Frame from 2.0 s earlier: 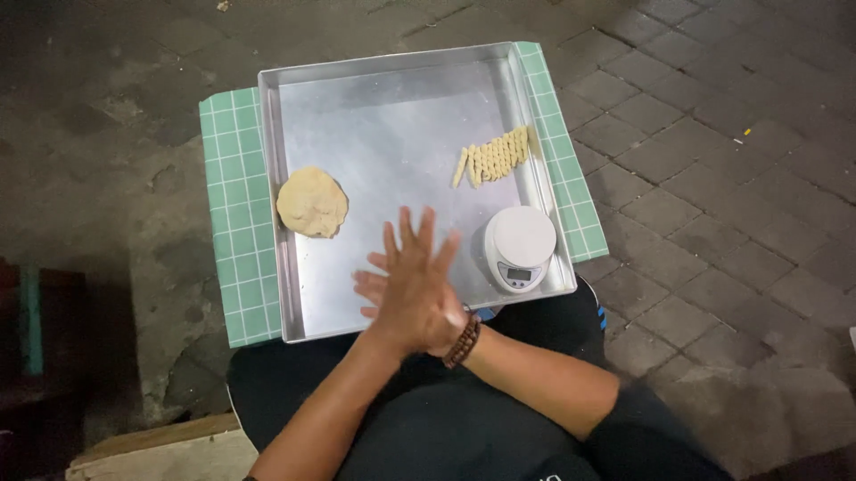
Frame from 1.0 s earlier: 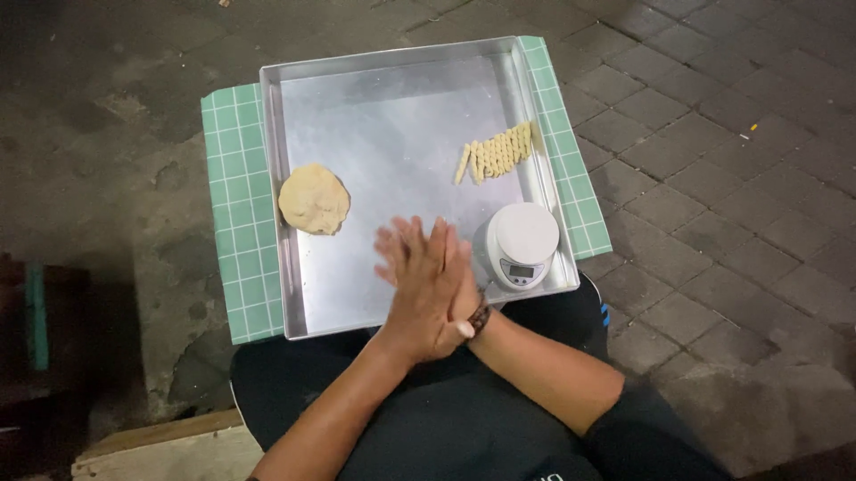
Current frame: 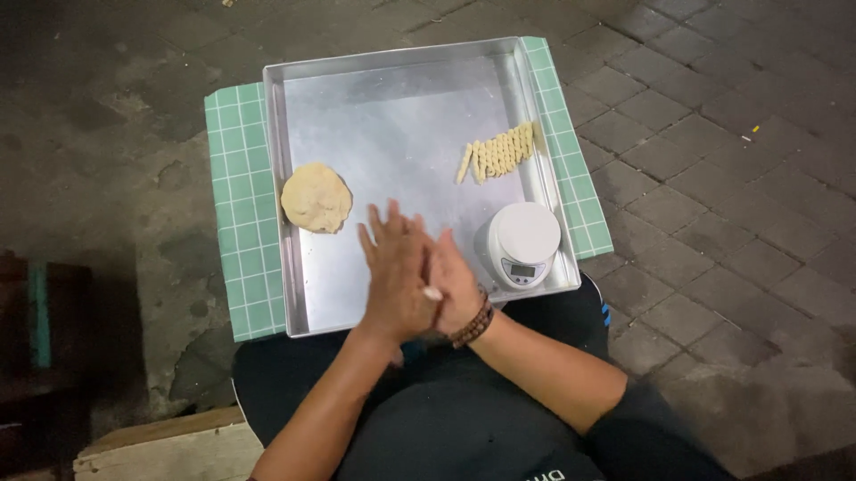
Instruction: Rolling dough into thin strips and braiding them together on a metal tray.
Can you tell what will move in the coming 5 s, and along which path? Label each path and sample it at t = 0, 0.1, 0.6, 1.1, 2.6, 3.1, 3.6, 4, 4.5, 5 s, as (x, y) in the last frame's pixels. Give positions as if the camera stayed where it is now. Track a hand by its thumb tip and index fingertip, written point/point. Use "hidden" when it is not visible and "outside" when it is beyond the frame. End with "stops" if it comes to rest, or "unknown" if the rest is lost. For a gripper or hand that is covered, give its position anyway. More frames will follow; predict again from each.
left hand: (442, 291)/(419, 211) (471, 320)/(452, 235) (450, 307)/(446, 232) (446, 298)/(427, 214) (459, 306)/(449, 225) (457, 302)/(441, 224) (481, 333)/(474, 245) (480, 334)/(473, 241) (457, 302)/(445, 221) (458, 302)/(438, 222)
right hand: (448, 221)/(391, 214) (443, 229)/(390, 223) (436, 229)/(389, 225) (451, 227)/(398, 215) (461, 227)/(404, 217) (464, 218)/(403, 208) (462, 216)/(406, 206) (459, 219)/(398, 211) (466, 235)/(407, 225) (462, 212)/(400, 213)

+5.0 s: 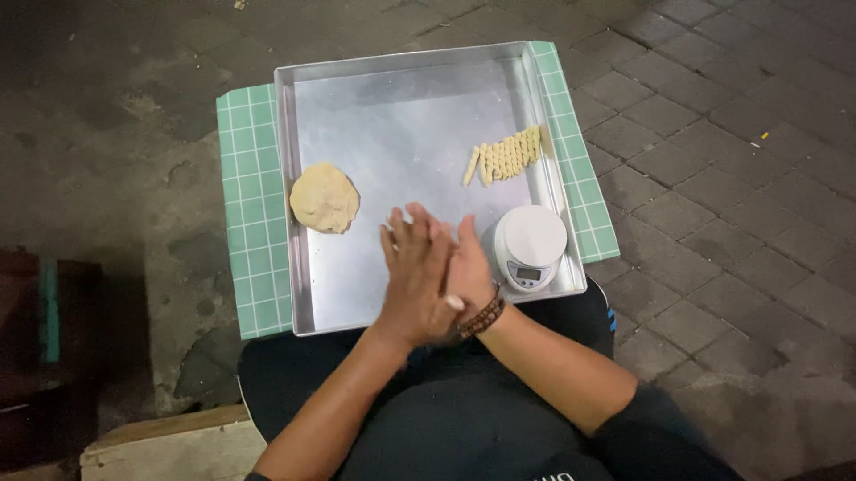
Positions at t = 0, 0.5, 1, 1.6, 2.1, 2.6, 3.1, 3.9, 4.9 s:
left hand: (465, 301)/(446, 222) (477, 319)/(463, 230) (478, 329)/(468, 235) (442, 282)/(427, 212) (456, 295)/(432, 217) (456, 307)/(458, 233) (439, 284)/(423, 213) (451, 296)/(432, 219) (440, 288)/(425, 214)
right hand: (470, 212)/(408, 212) (467, 205)/(405, 194) (467, 210)/(407, 199) (446, 240)/(386, 228) (467, 218)/(409, 207) (452, 241)/(408, 222) (447, 240)/(392, 226) (457, 224)/(404, 214) (437, 242)/(390, 229)

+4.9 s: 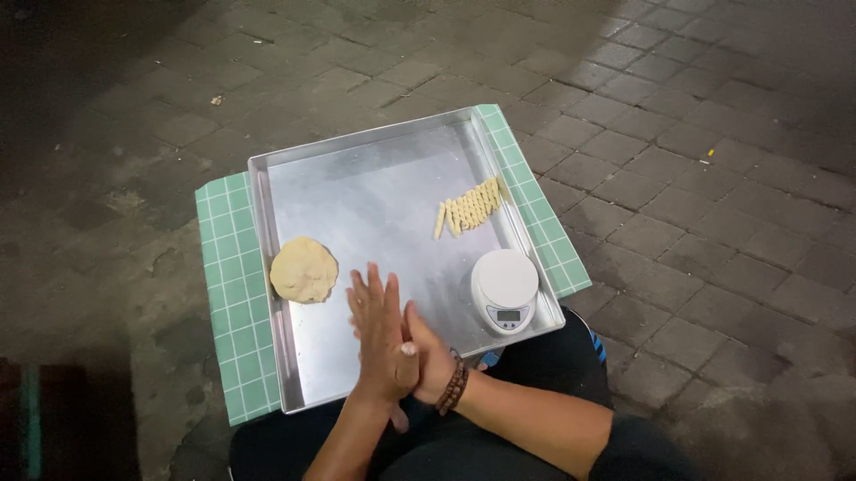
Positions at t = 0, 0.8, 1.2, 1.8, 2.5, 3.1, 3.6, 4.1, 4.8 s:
left hand: (411, 346)/(389, 278) (409, 362)/(403, 284) (392, 369)/(383, 285) (421, 387)/(419, 303) (431, 390)/(401, 281) (432, 405)/(426, 308) (414, 372)/(398, 292) (418, 422)/(413, 317) (444, 331)/(423, 259)
right hand: (410, 300)/(365, 293) (423, 295)/(378, 279) (423, 316)/(380, 285) (441, 276)/(398, 248) (435, 290)/(388, 268) (433, 292)/(381, 274) (428, 297)/(375, 285) (414, 310)/(365, 292) (439, 263)/(398, 243)

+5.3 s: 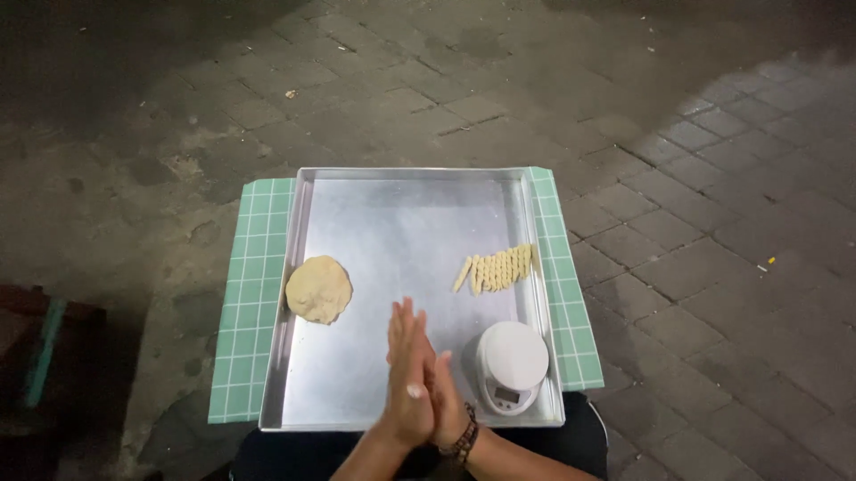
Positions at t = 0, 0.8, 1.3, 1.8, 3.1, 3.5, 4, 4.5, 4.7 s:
left hand: (435, 400)/(438, 320) (379, 463)/(393, 361) outside/(424, 416) outside/(361, 377) outside/(416, 406) outside/(421, 401) (356, 473)/(370, 375) outside/(380, 378) (424, 438)/(401, 378)
right hand: (446, 355)/(410, 323) (447, 399)/(405, 347) (456, 401)/(416, 341) (414, 461)/(377, 391) (452, 393)/(409, 335) (457, 389)/(413, 332) (426, 421)/(378, 375) (438, 413)/(397, 358) (441, 413)/(404, 356)

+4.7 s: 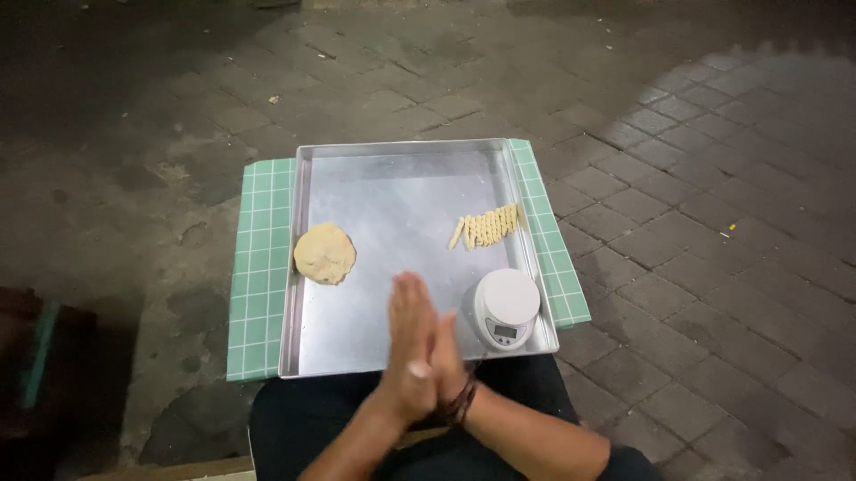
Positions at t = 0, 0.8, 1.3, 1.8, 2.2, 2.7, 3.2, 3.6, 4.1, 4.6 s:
left hand: (440, 334)/(417, 282) (388, 344)/(386, 271) (419, 357)/(417, 277) (420, 356)/(421, 283) (406, 328)/(396, 274) (426, 354)/(433, 285) (394, 332)/(388, 277) (385, 316)/(374, 265) (425, 366)/(420, 294) (393, 344)/(378, 271)
right hand: (452, 319)/(413, 282) (437, 330)/(386, 299) (455, 295)/(415, 266) (451, 316)/(413, 281) (466, 293)/(432, 262) (454, 290)/(425, 260) (461, 288)/(436, 259) (429, 314)/(395, 285) (459, 287)/(429, 258) (433, 316)/(393, 285)

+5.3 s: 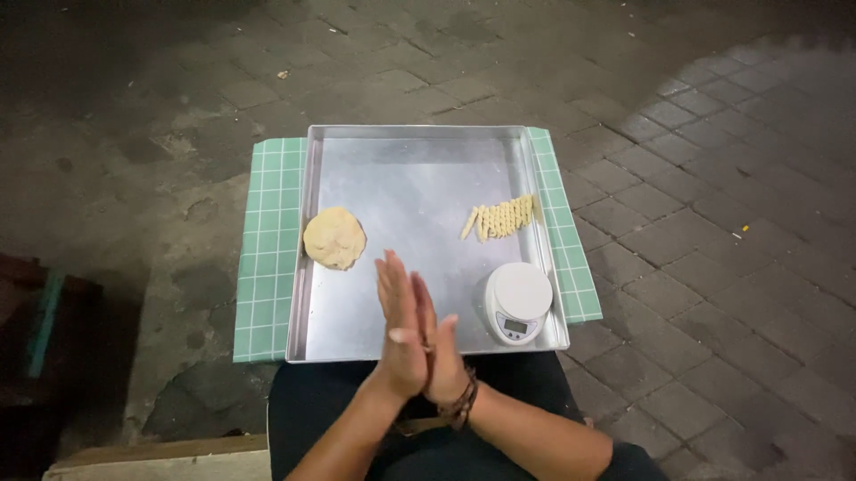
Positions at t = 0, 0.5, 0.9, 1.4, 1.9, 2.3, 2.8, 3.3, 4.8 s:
left hand: (430, 320)/(395, 267) (443, 370)/(445, 292) (419, 357)/(419, 277) (406, 335)/(406, 271) (421, 361)/(439, 277) (387, 335)/(402, 257) (430, 343)/(408, 267) (376, 343)/(388, 260) (396, 327)/(405, 254)
right hand: (452, 319)/(413, 278) (481, 286)/(454, 246) (453, 295)/(426, 260) (438, 311)/(425, 269) (464, 291)/(438, 253) (447, 307)/(424, 269) (463, 292)/(435, 262) (456, 305)/(425, 271) (439, 301)/(425, 269)

